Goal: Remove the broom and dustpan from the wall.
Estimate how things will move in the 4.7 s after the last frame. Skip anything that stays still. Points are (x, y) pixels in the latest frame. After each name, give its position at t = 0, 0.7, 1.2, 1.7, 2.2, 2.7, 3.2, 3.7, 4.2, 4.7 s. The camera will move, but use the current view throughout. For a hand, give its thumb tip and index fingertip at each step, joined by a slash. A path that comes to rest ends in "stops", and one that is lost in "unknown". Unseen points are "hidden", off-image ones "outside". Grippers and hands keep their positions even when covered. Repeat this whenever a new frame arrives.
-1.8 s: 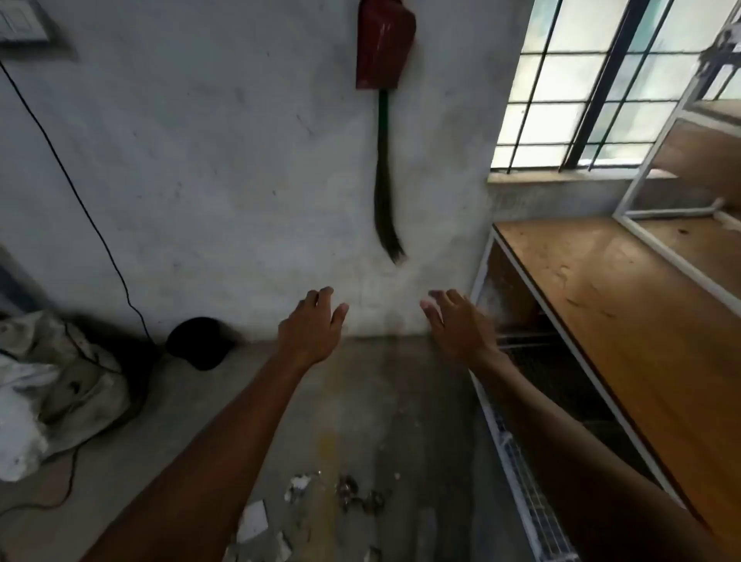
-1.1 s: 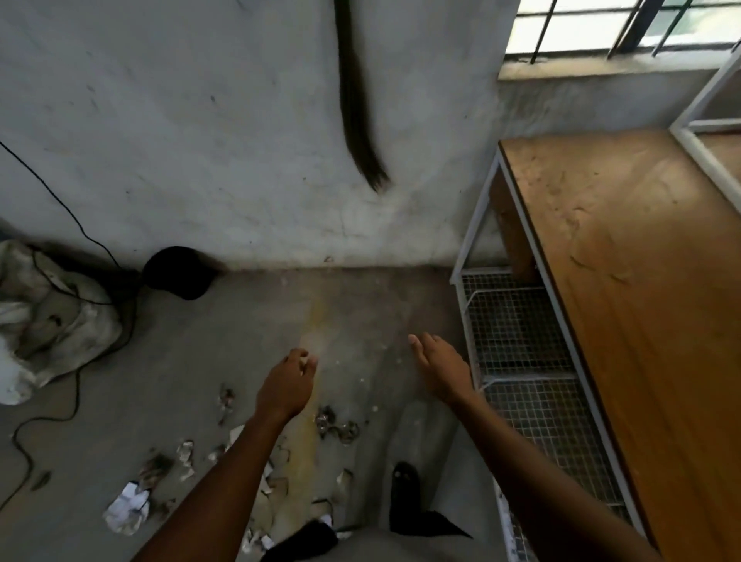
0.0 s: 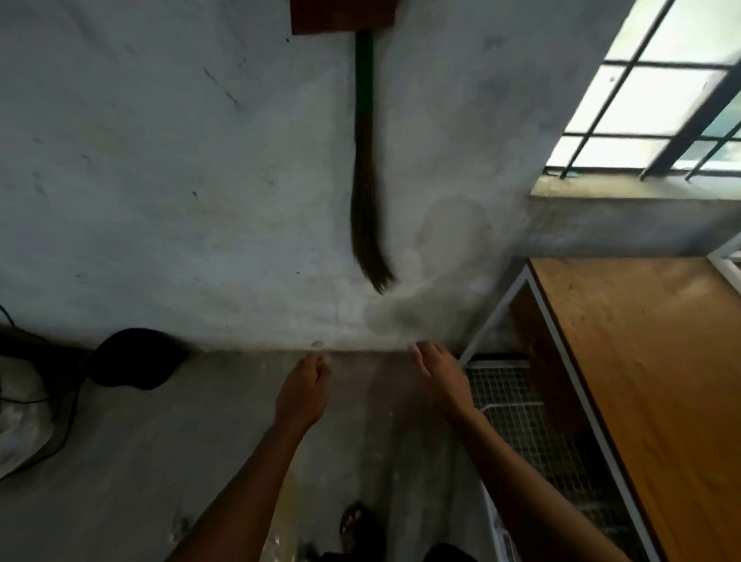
red plastic dustpan: (342, 15) (342, 15) outside outside outside outside outside outside outside outside
grass broom with green handle: (365, 145) (365, 145) (365, 145) (365, 145) (365, 145) (365, 145) (365, 145) (365, 145) (365, 145) (362, 79)
left hand: (324, 360)/(324, 363) (340, 10)/(337, 11) outside outside outside outside outside outside outside outside
right hand: (412, 346)/(412, 352) outside outside outside outside outside outside outside outside outside

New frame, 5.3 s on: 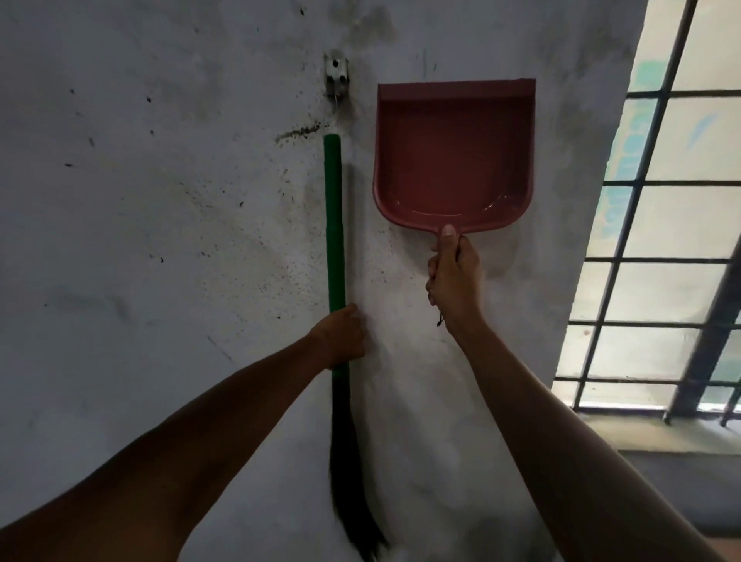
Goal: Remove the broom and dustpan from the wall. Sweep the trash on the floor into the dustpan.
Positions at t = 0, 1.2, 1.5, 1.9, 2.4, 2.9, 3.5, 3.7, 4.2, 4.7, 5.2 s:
red plastic dustpan: (454, 160) (488, 166) (436, 188) (326, 260) (204, 416) (53, 467) outside outside outside outside outside
grass broom with green handle: (339, 353) (343, 277) (219, 332) (33, 488) outside outside outside outside outside outside outside
left hand: (325, 354)/(345, 344) (339, 287)/(317, 259) (257, 309)/(218, 308) (84, 429)/(97, 475) outside outside outside outside outside outside outside
right hand: (451, 226)/(435, 252) (480, 237)/(459, 264) (427, 261)/(407, 285) (319, 350)/(300, 375) (191, 494)/(171, 530) (56, 536)/outside outside outside outside outside outside

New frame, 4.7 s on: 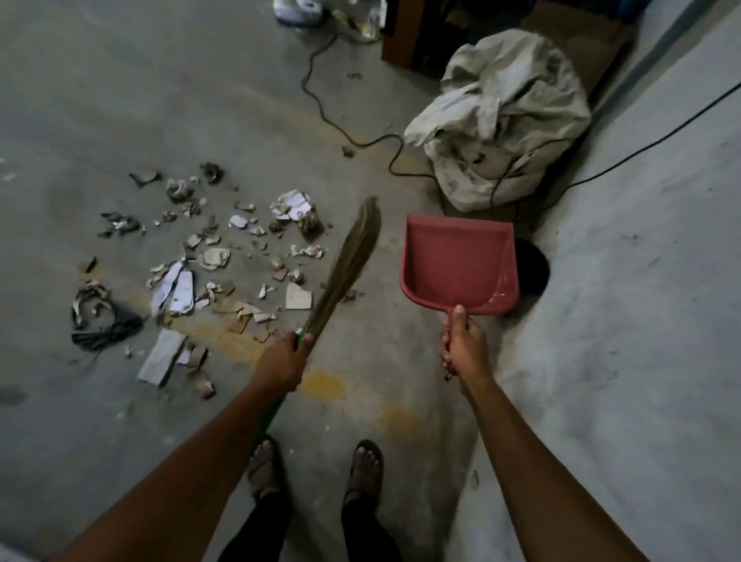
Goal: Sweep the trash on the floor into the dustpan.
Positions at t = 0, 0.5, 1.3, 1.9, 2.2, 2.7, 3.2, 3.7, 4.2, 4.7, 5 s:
red plastic dustpan: (460, 267) (410, 289) (363, 305) (330, 310) (328, 321) (311, 326) (295, 326) (298, 346) (284, 346) (270, 345) (263, 361)
grass broom with green handle: (310, 330) (350, 353) (253, 319) (255, 384) (263, 436) (183, 331) (199, 383) (221, 485) (151, 360) (161, 405) (194, 493)
pile of paper and cardboard scraps: (214, 267) (214, 267) (224, 283) (198, 311) (198, 311) (189, 293) (176, 287) (176, 287) (171, 286) (152, 292) (152, 292)
left hand: (311, 333)/(304, 348) (347, 363)/(339, 368) (251, 334)/(241, 342) (251, 401)/(248, 403) (261, 443)/(258, 442) (182, 344)/(172, 347) (197, 396)/(195, 401) (223, 487)/(217, 491) (152, 371)/(139, 372) (161, 416)/(156, 423) (196, 494)/(190, 506)
right hand: (460, 307)/(446, 329) (411, 317)/(403, 330) (366, 327)/(359, 338) (335, 332)/(329, 343) (334, 343)/(328, 355) (317, 346)/(313, 360) (302, 347)/(298, 360) (305, 368)/(302, 383) (291, 367)/(290, 382) (278, 367)/(277, 382) (274, 381)/(275, 397)

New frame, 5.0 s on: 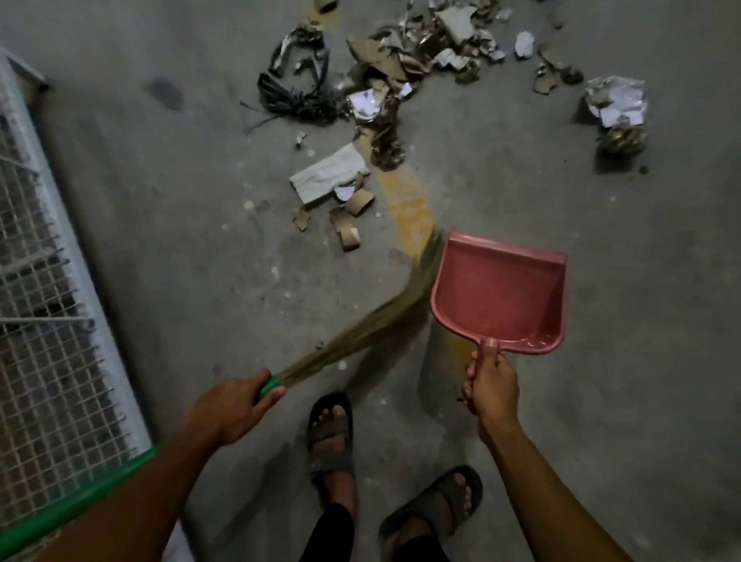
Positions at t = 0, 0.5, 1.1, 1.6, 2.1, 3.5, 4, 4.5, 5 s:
red plastic dustpan: (499, 294) (475, 305) (450, 266) (451, 210) (497, 221) (480, 136) (439, 109) (431, 102) (462, 95)
grass broom with green handle: (278, 381) (224, 288) (264, 177) (283, 295) (294, 420) (274, 253) (287, 205) (313, 155) (323, 157)
pile of paper and cardboard scraps: (399, 70) (399, 70) (400, 59) (402, 51) (402, 51) (402, 51) (402, 51) (419, 33) (433, 17)
bundle of dark straps: (296, 79) (296, 79) (287, 73) (288, 68) (288, 68) (288, 68) (288, 68) (358, 39) (379, 39)
left hand: (282, 389)/(263, 389) (229, 293)/(206, 295) (263, 184)/(240, 202) (279, 311)/(268, 333) (300, 413)/(315, 442) (285, 252)/(272, 272) (292, 202)/(280, 212) (313, 162)/(305, 156) (326, 159)/(320, 150)
right hand: (493, 337)/(472, 360) (472, 348)/(455, 371) (445, 310)/(428, 334) (456, 257)/(440, 291) (511, 273)/(495, 308) (495, 189)/(477, 230) (446, 150)/(436, 183) (435, 141)/(422, 173) (462, 135)/(445, 166)

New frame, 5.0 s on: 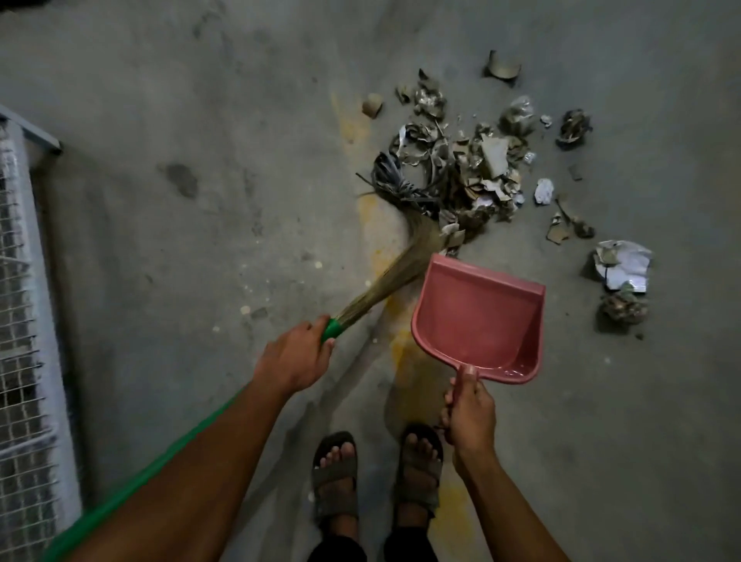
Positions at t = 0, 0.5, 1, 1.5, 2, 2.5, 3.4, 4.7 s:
red plastic dustpan: (479, 321) (539, 295) (543, 232) (487, 196) (501, 207) (592, 249) (579, 233) (624, 312)
grass broom with green handle: (330, 330) (368, 346) (318, 211) (312, 173) (348, 203) (410, 204) (439, 123) (404, 239)
pile of paper and cardboard scraps: (463, 174) (473, 166) (473, 166) (473, 166) (504, 155) (548, 160) (530, 182) (525, 263)
bundle of dark straps: (408, 172) (409, 171) (409, 171) (409, 171) (444, 207) (487, 216) stops
left hand: (332, 338)/(328, 316) (355, 377)/(345, 366) (323, 214)/(308, 222) (305, 188)/(295, 183) (345, 207)/(348, 191) (390, 223)/(385, 210) (429, 130)/(431, 119) (382, 257)/(376, 243)
right hand: (473, 365)/(451, 390) (531, 343)/(506, 369) (533, 279)/(509, 304) (474, 233)/(453, 248) (485, 242)/(462, 256) (570, 286)/(544, 297) (556, 265)/(530, 275) (596, 348)/(566, 356)

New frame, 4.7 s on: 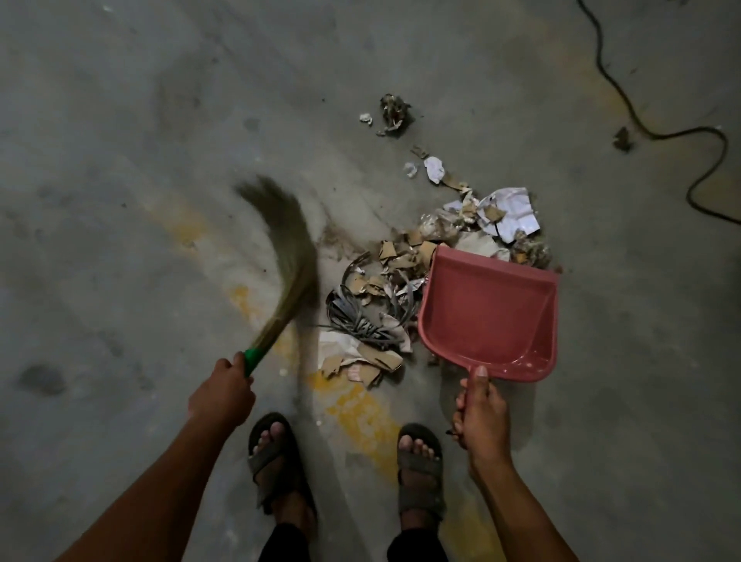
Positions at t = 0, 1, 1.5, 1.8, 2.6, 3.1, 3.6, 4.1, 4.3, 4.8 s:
red plastic dustpan: (490, 314) (458, 316) (536, 310) (676, 304) (712, 371) (725, 327) outside outside outside outside
grass broom with green handle: (266, 338) (276, 422) (390, 400) (532, 346) (546, 412) (555, 366) (693, 282) (663, 259) (650, 305) (646, 305)
pile of paper and cardboard scraps: (411, 272) (397, 282) (418, 284) (418, 284) (429, 285) (432, 279) (432, 280) (432, 280) (457, 275) (512, 275)
crumpled white paper: (509, 213) (509, 213) (509, 213) (509, 213) (518, 203) (521, 198) (529, 200) stops
left hand: (249, 374)/(239, 361) (268, 473)/(246, 446) (386, 451)/(363, 413) (522, 391)/(502, 358) (543, 452)/(532, 433) (556, 403)/(543, 394) (699, 309)/(670, 292) (676, 264)/(652, 266) (670, 318)/(640, 310) (660, 312)/(631, 309)
right hand: (481, 367)/(459, 389) (459, 371)/(444, 396) (527, 365)/(502, 387) (644, 361)/(605, 373) (677, 416)/(635, 428) (690, 380)/(646, 394) outside outside outside outside

